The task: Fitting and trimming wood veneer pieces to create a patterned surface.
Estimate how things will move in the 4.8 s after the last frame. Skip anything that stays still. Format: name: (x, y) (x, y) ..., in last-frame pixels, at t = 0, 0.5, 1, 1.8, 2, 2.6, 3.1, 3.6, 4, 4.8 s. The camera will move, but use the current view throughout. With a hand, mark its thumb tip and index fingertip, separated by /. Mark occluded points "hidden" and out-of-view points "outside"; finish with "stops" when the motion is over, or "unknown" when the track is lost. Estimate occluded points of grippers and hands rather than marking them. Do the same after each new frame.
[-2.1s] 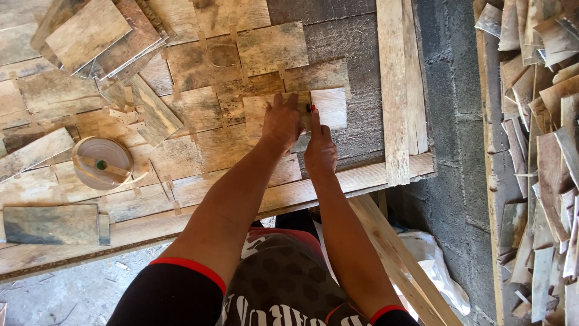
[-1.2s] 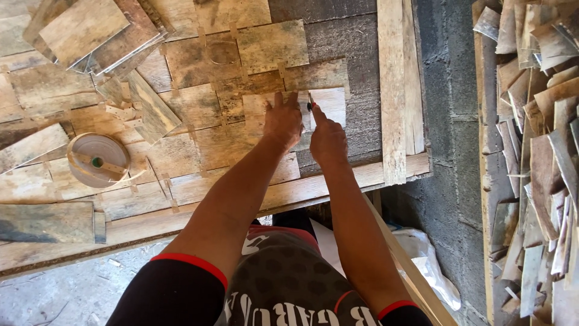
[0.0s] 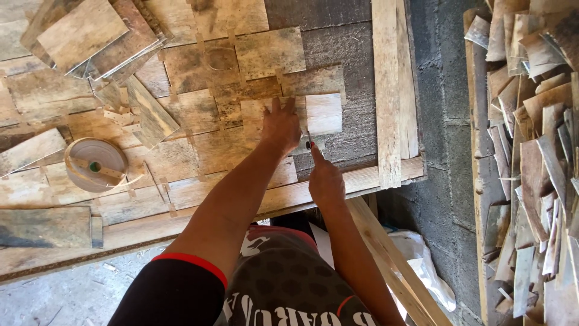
red utility knife: (309, 144) (309, 153) (309, 118) (305, 109) (305, 104) (303, 116) (303, 129) (306, 152) (312, 126) (303, 108)
left hand: (293, 135)/(289, 126) (293, 133)/(288, 130) (298, 134)/(290, 122) (296, 135)/(292, 117) (296, 132)/(291, 119) (294, 131)/(289, 116) (294, 131)/(290, 121) (295, 138)/(290, 127) (295, 135)/(287, 126) (296, 133)/(294, 115)
right hand: (315, 169)/(315, 145) (314, 181)/(315, 155) (311, 146)/(316, 120) (309, 139)/(312, 111) (309, 133)/(311, 107) (313, 140)/(310, 119) (312, 156)/(309, 134) (314, 177)/(311, 152) (312, 157)/(316, 128) (307, 138)/(310, 108)

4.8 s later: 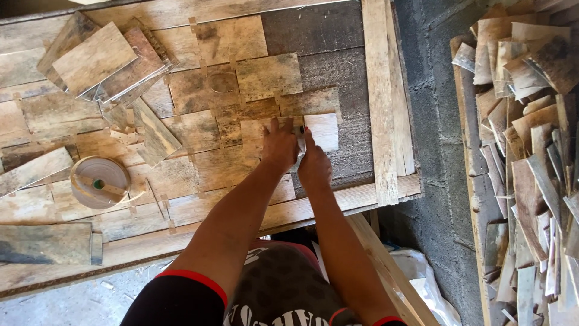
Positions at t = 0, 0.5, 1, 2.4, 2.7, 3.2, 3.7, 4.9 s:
red utility knife: (304, 130) (305, 137) (304, 150) (356, 171) (350, 164) stops
small pale square veneer piece: (322, 131) (322, 131) (322, 131) (322, 131) (319, 130) (365, 152) (554, 73) (560, 67)
left hand: (296, 152)/(295, 134) (295, 151)/(291, 136) (293, 151)/(288, 144) (296, 153)/(289, 136) (296, 150)/(288, 138) (296, 150)/(289, 136) (295, 157)/(290, 131) (241, 152)/(229, 142)
right hand: (307, 157)/(310, 128) (311, 161)/(308, 137) (311, 174)/(310, 148) (336, 147)/(341, 129) (324, 130)/(325, 129) (381, 161)/(391, 158) (519, 103)/(542, 88) (290, 144)/(294, 140)

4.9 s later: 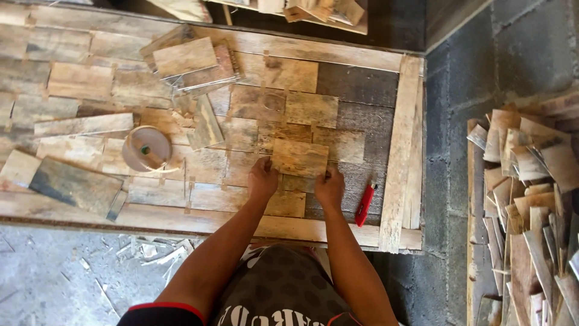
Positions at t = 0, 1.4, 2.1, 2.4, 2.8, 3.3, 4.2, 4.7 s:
pale rectangular veneer piece: (299, 158) (174, 46) (178, 54) stops
long pale veneer strip: (401, 152) (401, 152) (401, 148) (411, 147) (377, 98) (230, 92) (209, 44) hidden
left hand: (275, 168)/(267, 157) (145, 56)/(134, 56) (210, 179)/(205, 175) (226, 187)/(221, 180) (261, 196)/(261, 189) (262, 187)/(265, 178) (214, 161)/(212, 142) outside
right hand: (318, 174)/(322, 172) (299, 202)/(301, 200) (376, 228)/(402, 218) (382, 231)/(418, 225) (345, 228)/(378, 211) (279, 212)/(293, 185) (244, 159)/(241, 145) (256, 188)/(259, 167)

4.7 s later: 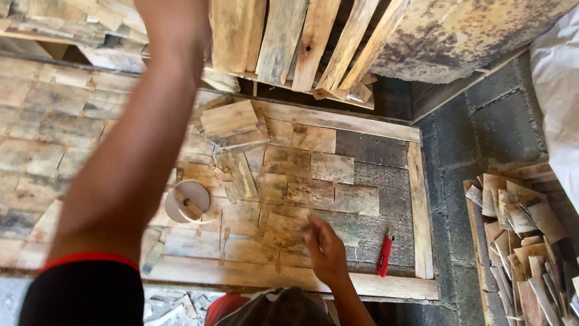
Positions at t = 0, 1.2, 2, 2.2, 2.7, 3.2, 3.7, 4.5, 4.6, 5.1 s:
red utility knife: (385, 254) (385, 254) (391, 239) (391, 238) (346, 242) (319, 241) (310, 238) (284, 243) stops
dark-streaked rectangular veneer piece: (286, 233) (286, 233) (301, 233) (300, 233) (297, 232) (292, 228) (273, 214) (257, 201) (262, 201) (297, 208)
left hand: outside/(194, 4) (240, 83)/(238, 83) (284, 245)/(275, 217) (284, 245)/(271, 217) (279, 242)/(269, 225) (278, 238)/(266, 220) (254, 219)/(251, 216) (236, 213)/(233, 212) (241, 213)/(239, 211) (272, 212)/(270, 211)
right hand: (308, 236)/(309, 217) (357, 262)/(365, 253) (381, 246)/(396, 238) (385, 245)/(394, 240) (343, 246)/(346, 242) (317, 243)/(323, 237) (308, 240)/(312, 235) (323, 241)/(325, 234) (322, 240)/(326, 233) (362, 298)/(363, 293)

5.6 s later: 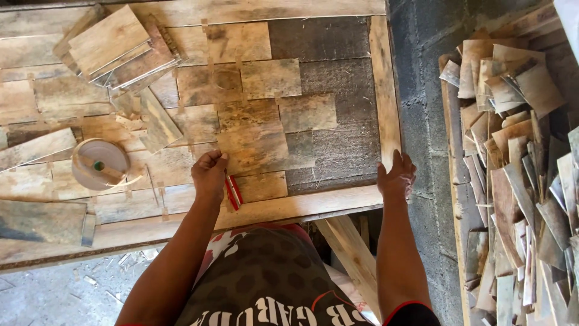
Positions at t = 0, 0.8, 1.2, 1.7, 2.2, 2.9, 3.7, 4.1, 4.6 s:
dark-streaked rectangular veneer piece: (253, 148) (296, 129) (298, 80) (301, 33) (299, 33) (296, 31) stops
left hand: (225, 154)/(224, 154) (267, 137)/(266, 136) (264, 92)/(266, 89) (258, 75)/(268, 50) (264, 69)/(273, 52) (266, 68)/(270, 48) (259, 70)/(270, 51) (253, 78)/(249, 53) (165, 97)/(155, 87)
right hand: (380, 166)/(397, 153) (334, 143)/(336, 131) (326, 91)/(326, 87) (326, 51)/(329, 48) (322, 47)/(327, 44) (314, 54)/(326, 42) (312, 55)/(324, 42) (309, 59)/(329, 37) (321, 64)/(343, 46)

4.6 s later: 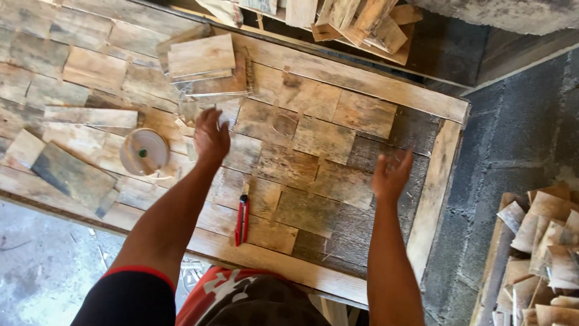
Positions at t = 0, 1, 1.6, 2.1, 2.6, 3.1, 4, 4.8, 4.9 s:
pale rectangular veneer piece: (201, 54) (212, 46) (278, 110) (338, 189) (429, 155) (424, 129) (421, 127) (408, 162) (394, 163)
left hand: (225, 123)/(221, 112) (213, 67)/(222, 49) (257, 85)/(267, 84) (339, 170)/(347, 166) (358, 149)/(373, 138) (365, 138)/(388, 127) (367, 142)/(389, 128) (348, 124)/(364, 114) (337, 134)/(348, 128)
right hand: (381, 154)/(411, 146) (295, 244)/(312, 230) (307, 213)/(318, 197) (357, 205)/(362, 193) (446, 174)/(459, 172) (441, 144)/(453, 139) (447, 150)/(444, 140) (432, 181)/(433, 178) (418, 182)/(421, 177)

